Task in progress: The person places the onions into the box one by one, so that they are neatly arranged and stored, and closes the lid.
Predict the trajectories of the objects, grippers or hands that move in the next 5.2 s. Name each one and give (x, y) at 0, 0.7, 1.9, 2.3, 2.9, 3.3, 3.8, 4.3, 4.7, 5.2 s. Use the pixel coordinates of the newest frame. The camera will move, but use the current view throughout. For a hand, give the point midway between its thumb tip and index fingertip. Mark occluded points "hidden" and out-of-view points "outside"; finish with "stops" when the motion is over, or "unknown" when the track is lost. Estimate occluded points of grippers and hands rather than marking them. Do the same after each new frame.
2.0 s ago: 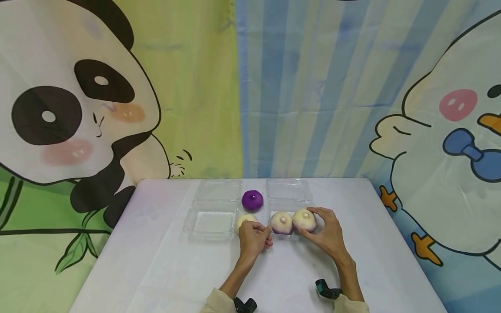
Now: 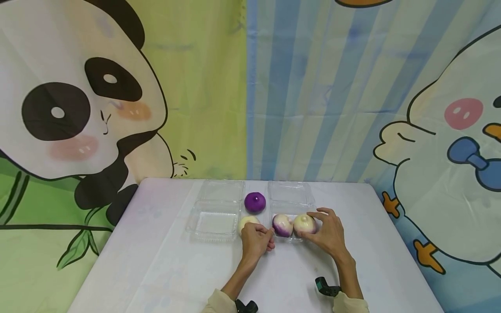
right hand: (302, 225) (302, 225) (302, 225) (306, 219) (319, 199) (316, 199) (315, 197) (319, 194) (321, 193) (324, 196)

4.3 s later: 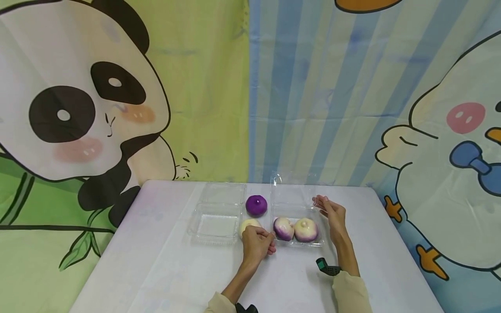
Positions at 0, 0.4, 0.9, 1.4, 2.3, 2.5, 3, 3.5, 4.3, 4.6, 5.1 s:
clear plastic clamshell box: (295, 213) (296, 213) (296, 216) (297, 223) stops
right hand: (321, 197) (323, 196) (325, 200) (327, 204) (318, 212) (318, 213) (318, 213) (318, 213) (324, 212) (324, 225) (323, 240)

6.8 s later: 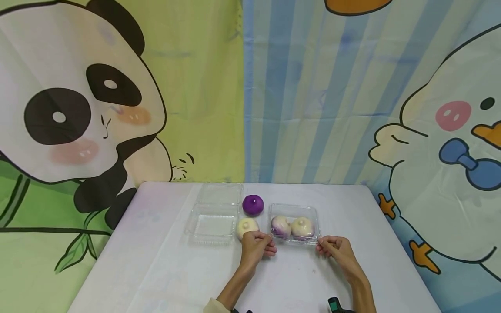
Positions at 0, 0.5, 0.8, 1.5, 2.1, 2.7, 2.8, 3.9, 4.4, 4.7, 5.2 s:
clear plastic clamshell box: (294, 224) (294, 224) (293, 224) (294, 218) (293, 206) (294, 202) stops
white onion with purple base: (302, 229) (302, 229) (302, 229) (302, 221) (301, 209) (301, 205) stops
purple-and-white onion: (281, 227) (281, 227) (281, 227) (283, 220) (282, 207) (283, 203) stops
left hand: (271, 240) (271, 240) (271, 239) (273, 233) (277, 242) (265, 236) (255, 230) (182, 215) (185, 221) (185, 224) (185, 225)
right hand: (317, 243) (317, 243) (317, 243) (318, 233) (314, 220) (315, 215) (316, 215) (317, 213) (321, 218) (319, 220) (315, 222)

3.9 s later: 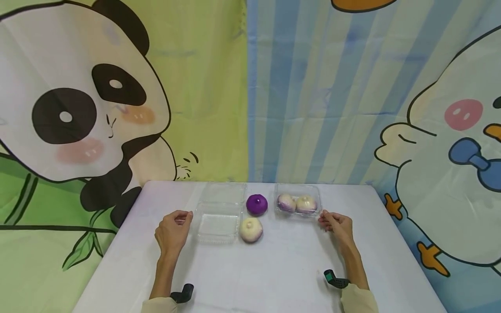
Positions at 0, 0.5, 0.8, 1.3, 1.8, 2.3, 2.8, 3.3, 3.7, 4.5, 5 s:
left hand: (186, 214) (189, 220) stops
right hand: (322, 214) (325, 218) (324, 220) (319, 223) (302, 226) (285, 228) (275, 230) (268, 232) (263, 231) (257, 231) (252, 230)

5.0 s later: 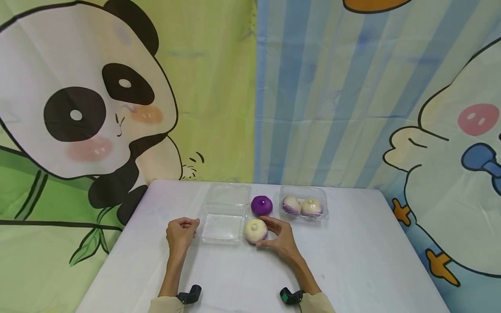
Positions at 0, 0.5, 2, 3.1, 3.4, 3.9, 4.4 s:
cream-white onion: (256, 231) (256, 231) (258, 230) (259, 225) (258, 224) (254, 223) (246, 222)
right hand: (257, 232) (257, 232) (259, 231) (260, 226) (259, 225) (255, 223) (248, 222)

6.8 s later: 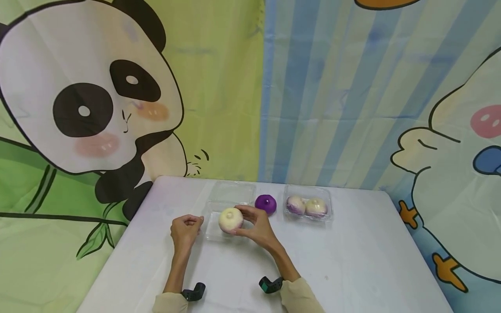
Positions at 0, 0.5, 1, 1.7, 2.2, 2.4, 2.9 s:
cream-white onion: (231, 221) (228, 219) (224, 219) (221, 220) (217, 223) stops
right hand: (231, 220) (228, 219) (224, 218) (219, 220) (216, 223) stops

